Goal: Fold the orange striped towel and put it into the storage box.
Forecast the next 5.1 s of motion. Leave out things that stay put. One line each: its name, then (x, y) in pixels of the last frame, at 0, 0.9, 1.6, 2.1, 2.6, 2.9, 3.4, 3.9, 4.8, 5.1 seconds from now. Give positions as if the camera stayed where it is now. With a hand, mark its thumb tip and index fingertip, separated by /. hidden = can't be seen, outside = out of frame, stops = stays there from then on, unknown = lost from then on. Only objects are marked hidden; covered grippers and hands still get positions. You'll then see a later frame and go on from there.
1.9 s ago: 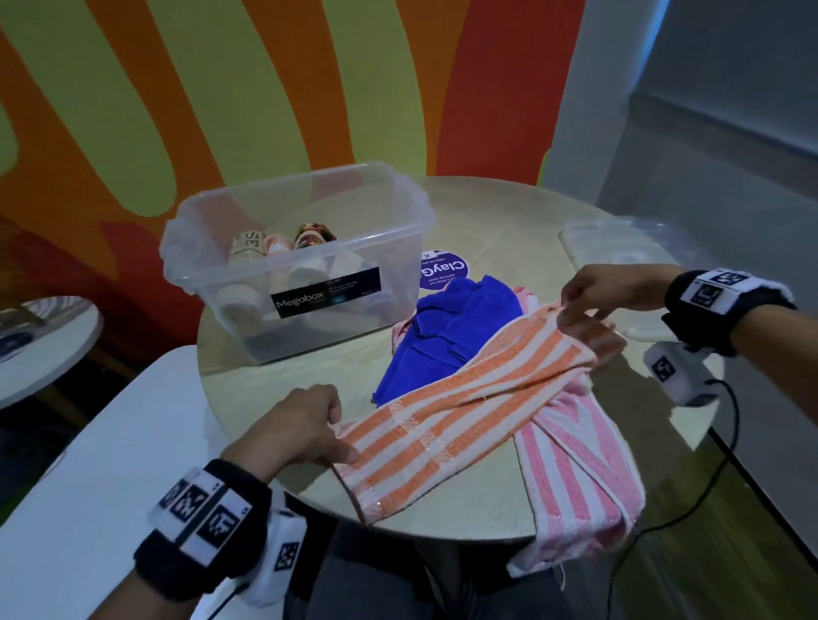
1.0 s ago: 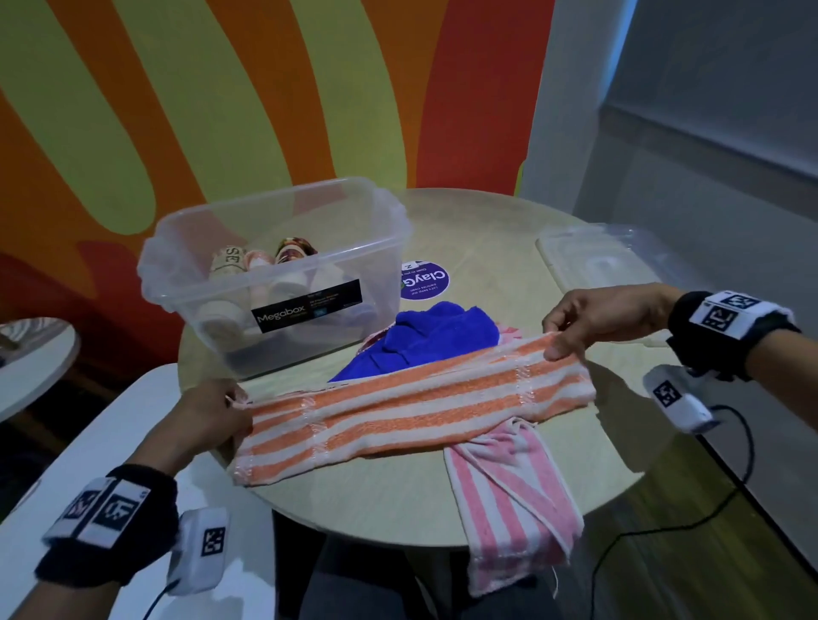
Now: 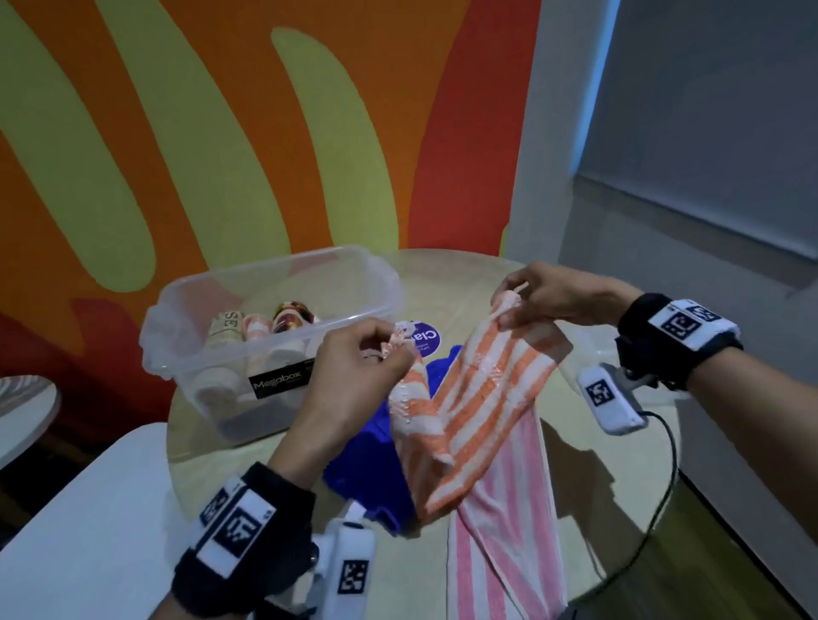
orange striped towel: (468, 422) (452, 390) (474, 406) (475, 430) (473, 412) (475, 413) (475, 433) (477, 432) stops
left hand: (411, 346)/(412, 346) (419, 419)/(412, 434) (419, 464)/(437, 466) (437, 474)/(443, 472) (419, 455)/(434, 454) (462, 504)/(459, 470) (434, 513)/(436, 520) (471, 532)/(476, 534) (462, 519)/(459, 514) (456, 493)/(458, 490)
right hand: (503, 325)/(500, 312) (460, 367)/(473, 373) (510, 451)/(501, 459) (499, 493)/(513, 460) (502, 471)/(498, 452) (499, 472)/(494, 475) (502, 533)/(501, 519) (501, 524)/(506, 541) (502, 521)/(512, 525) (510, 504)/(514, 504)

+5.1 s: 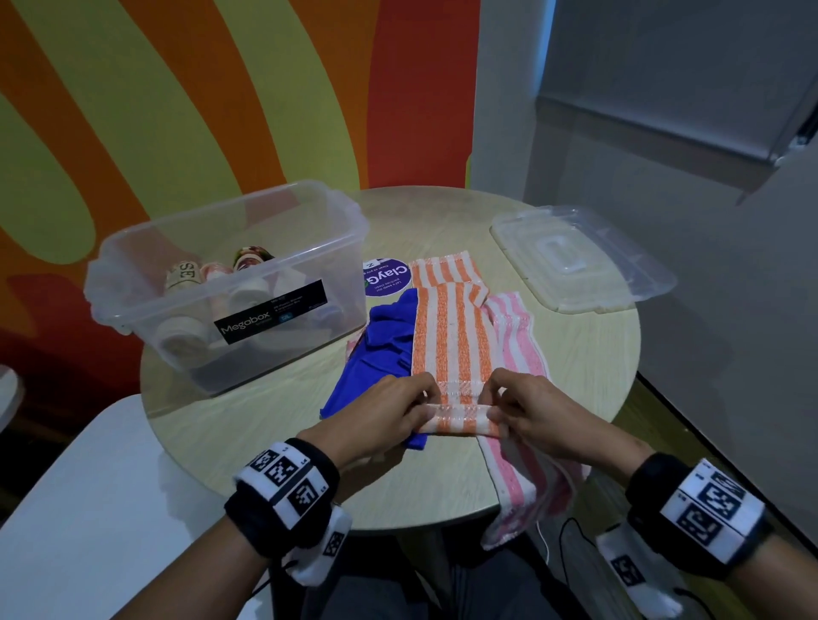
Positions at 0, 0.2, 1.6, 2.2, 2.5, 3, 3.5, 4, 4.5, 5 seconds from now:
orange striped towel: (451, 343) (451, 342) (450, 349) (452, 334) (446, 327) (453, 315) (473, 374) (470, 361) (475, 355) (458, 338)
left hand: (437, 405)/(439, 403) (442, 400)/(440, 398) (449, 404)/(443, 408) (438, 373)/(428, 377) (434, 369)/(425, 367) (456, 383)/(445, 364) (455, 418)/(441, 431) (458, 395)/(439, 398) (471, 390)/(458, 383) (453, 360)/(446, 353)
right hand: (488, 408)/(491, 407) (490, 405)/(495, 405) (461, 432)/(461, 420) (471, 385)/(502, 400) (465, 379)/(479, 365) (470, 372)/(461, 369) (494, 412)/(494, 421) (479, 432)/(482, 416) (500, 384)/(498, 381) (464, 400)/(461, 369)

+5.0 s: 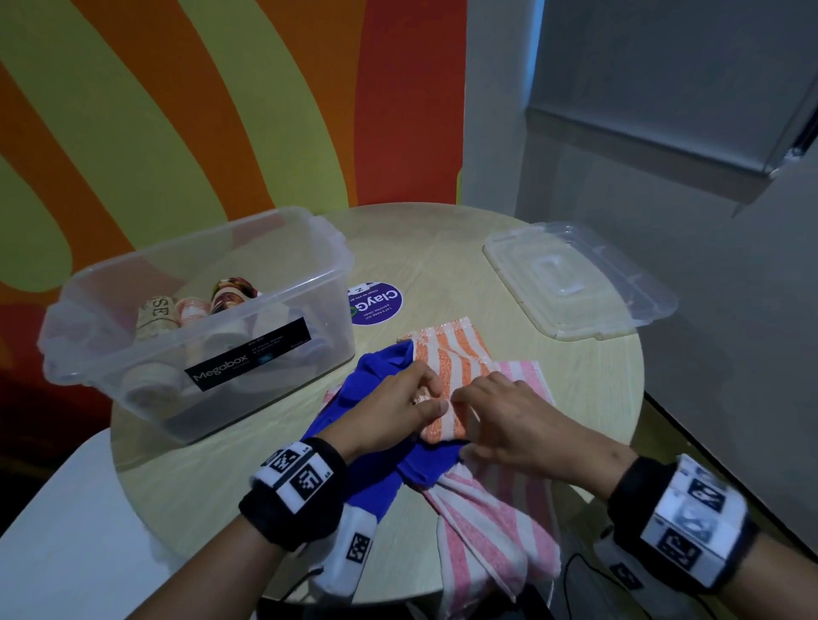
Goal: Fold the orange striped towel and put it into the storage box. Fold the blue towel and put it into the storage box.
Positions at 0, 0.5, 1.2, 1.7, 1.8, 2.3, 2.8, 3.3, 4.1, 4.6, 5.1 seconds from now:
orange striped towel: (451, 377) (454, 371) (438, 358) (426, 353) (425, 355) (417, 347) (426, 338) (376, 245) (268, 295) (289, 307) (309, 318)
blue towel: (381, 441) (381, 441) (381, 441) (381, 441) (381, 441) (381, 441) (398, 428) (379, 412) (379, 412) (379, 412) (395, 398)
left hand: (446, 401)/(439, 393) (450, 386)/(442, 387) (426, 351)/(419, 352) (414, 358)/(413, 355) (405, 348)/(403, 343) (401, 339)/(387, 337) (420, 400)/(416, 366) (353, 283)/(363, 232) (226, 287)/(211, 300) (363, 356)/(357, 360) (359, 383)/(368, 382)
right hand: (460, 446)/(455, 410) (467, 386)/(468, 394) (466, 381)/(452, 375) (446, 367)/(437, 346) (438, 356)/(434, 353) (442, 356)/(445, 358) (439, 354)/(447, 343) (359, 264)/(372, 263) (281, 289)/(291, 296) (377, 342)/(402, 351) (422, 376)/(419, 357)

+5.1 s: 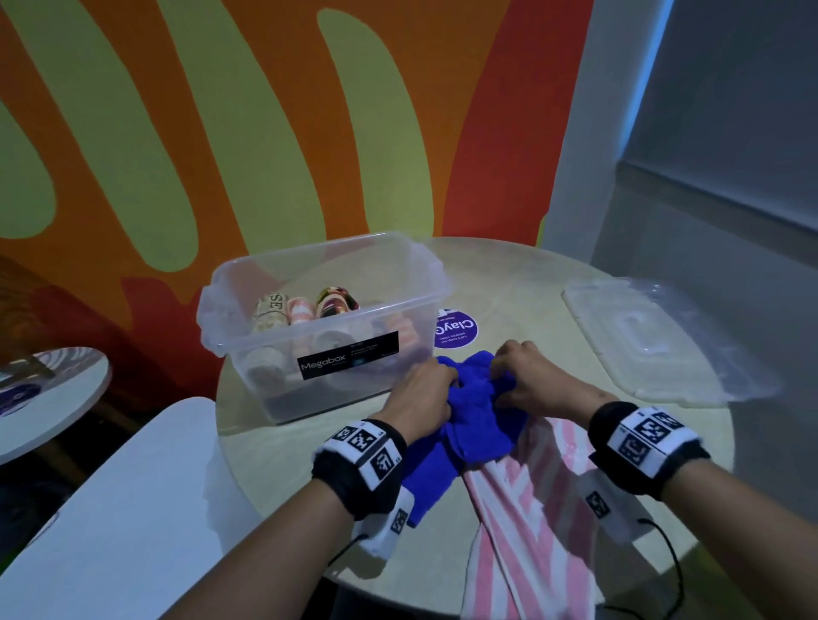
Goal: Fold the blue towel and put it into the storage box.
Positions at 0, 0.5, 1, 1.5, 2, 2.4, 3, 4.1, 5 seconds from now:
blue towel: (467, 422) (488, 378) (497, 344) (524, 351) (531, 347) (515, 370) (559, 316) (569, 331) (574, 358)
left hand: (437, 400)/(446, 401) (538, 297)/(525, 278) (508, 220)/(523, 222) (565, 210)/(557, 216) (421, 320)/(416, 313) (511, 279)/(505, 265) (433, 268)/(436, 270) (481, 246)/(490, 233) (531, 227)/(540, 232)
right hand: (497, 407)/(496, 387) (533, 259)/(528, 267) (547, 233)/(563, 229) (560, 183)/(561, 189) (697, 245)/(711, 250) (490, 322)/(484, 290) (611, 214)/(607, 221) (630, 203)/(629, 213) (577, 237)/(568, 199)

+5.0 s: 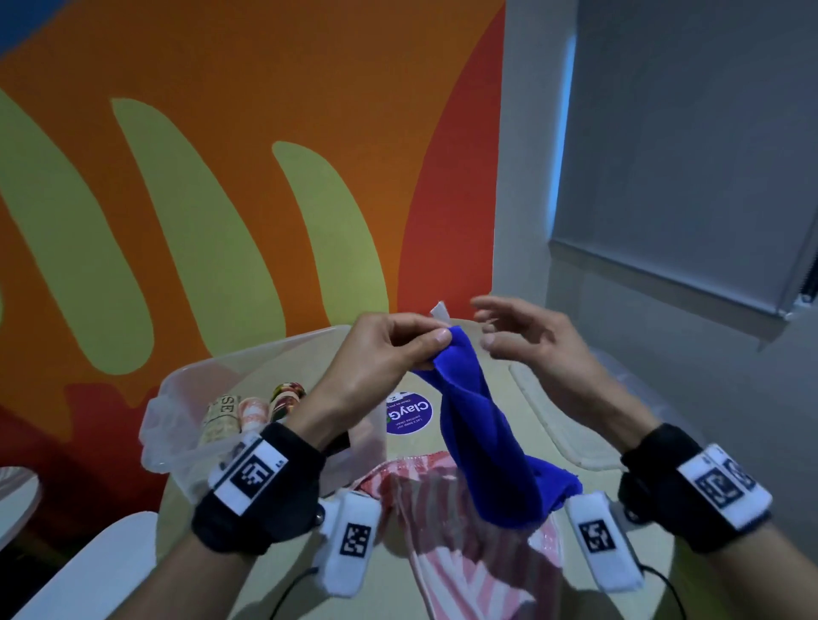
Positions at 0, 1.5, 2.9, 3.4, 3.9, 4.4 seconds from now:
blue towel: (492, 447) (401, 408) (531, 411) (522, 512) (484, 465) (456, 460)
left hand: (442, 334)/(452, 336) (328, 199)/(323, 220) (493, 373)/(510, 376) (482, 456)/(493, 434) (458, 425)/(463, 421) (451, 459)/(414, 412)
right hand: (482, 339)/(471, 308) (460, 252)/(479, 253) (570, 224)/(538, 264) (506, 425)/(489, 432) (503, 399)/(494, 424) (491, 476)/(487, 428)

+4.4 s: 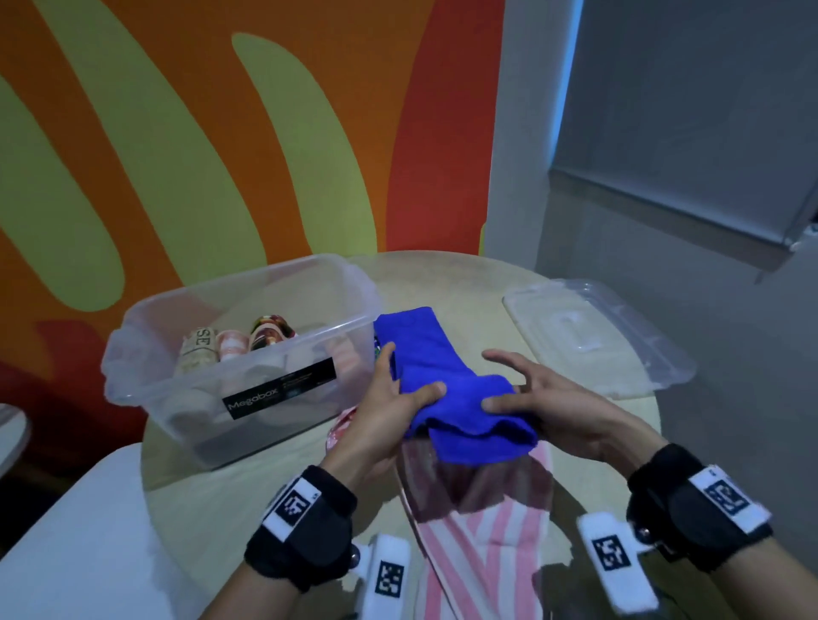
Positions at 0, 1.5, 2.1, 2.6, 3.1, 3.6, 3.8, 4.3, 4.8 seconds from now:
blue towel: (447, 390) (444, 422) (444, 429) (444, 418) (435, 413) (429, 390) (429, 394) (429, 387) (432, 386)
left hand: (442, 389)/(403, 342) (461, 529)/(462, 519) (442, 489)/(444, 498) (464, 508)/(465, 487) (429, 460)/(403, 479) (448, 452)/(427, 463) (440, 424)/(414, 443) (436, 417)/(427, 429) (445, 434)/(428, 433)
right hand: (484, 404)/(480, 357) (528, 537)/(492, 516) (508, 484)/(501, 491) (496, 477)/(500, 479) (476, 458)/(475, 459) (457, 448)/(463, 440) (460, 448)/(468, 445) (461, 438)/(457, 422) (456, 408)/(460, 412)

